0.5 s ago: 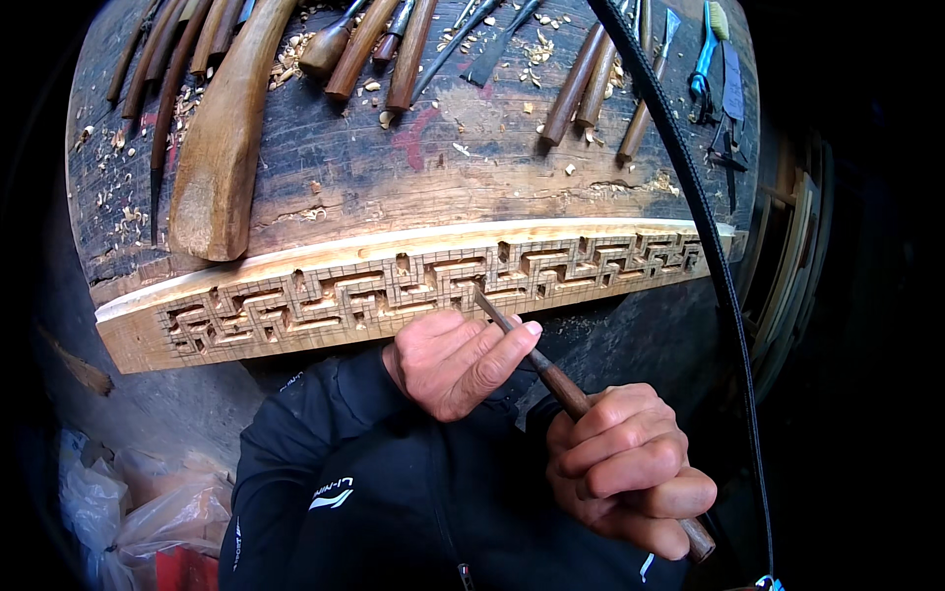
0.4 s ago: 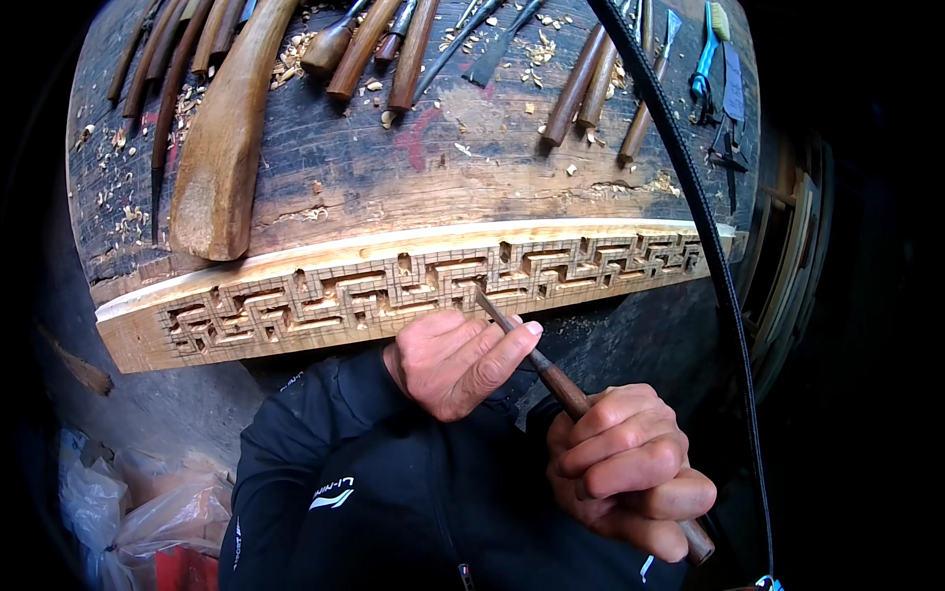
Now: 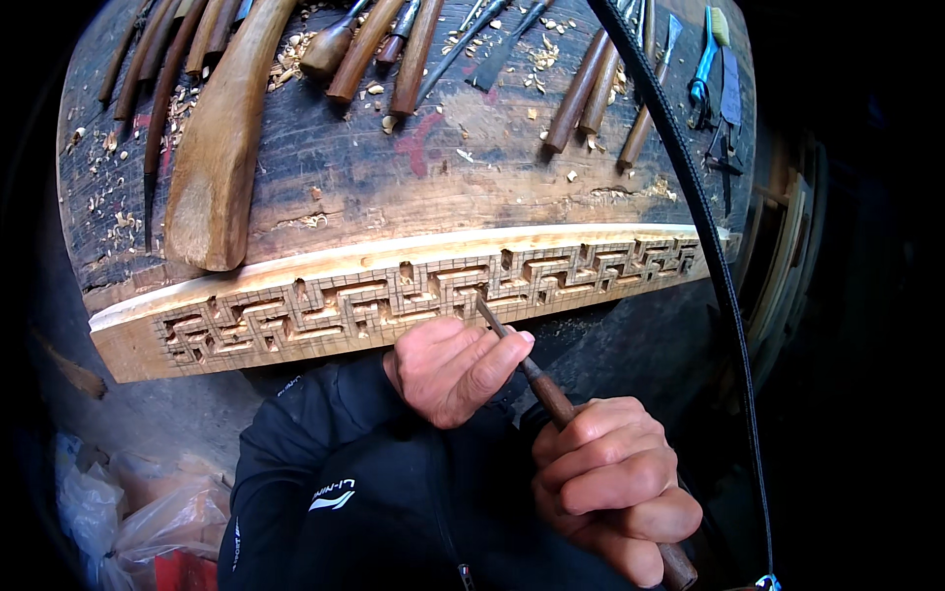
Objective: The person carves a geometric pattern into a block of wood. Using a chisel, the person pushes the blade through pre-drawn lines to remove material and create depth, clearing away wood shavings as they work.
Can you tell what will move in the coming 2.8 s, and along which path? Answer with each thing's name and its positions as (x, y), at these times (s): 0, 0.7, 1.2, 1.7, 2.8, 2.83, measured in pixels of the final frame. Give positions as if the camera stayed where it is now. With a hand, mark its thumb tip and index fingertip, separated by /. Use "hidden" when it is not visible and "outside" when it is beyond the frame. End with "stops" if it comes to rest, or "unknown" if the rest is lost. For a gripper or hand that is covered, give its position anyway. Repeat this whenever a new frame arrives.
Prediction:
narrow chisel with brown wooden handle: (552, 396) (539, 383) (559, 413) (536, 418) (535, 408) (534, 404)
left hand: (498, 350)/(529, 333) (507, 347)/(528, 323) (512, 366)/(550, 338) (496, 368)/(524, 349) (517, 359)/(527, 339) (514, 359)/(525, 337)
right hand: outside/(613, 515) (585, 577)/(571, 487) (575, 590)/(578, 518) (568, 586)/(550, 508) (573, 564)/(535, 496) (575, 561)/(535, 496)

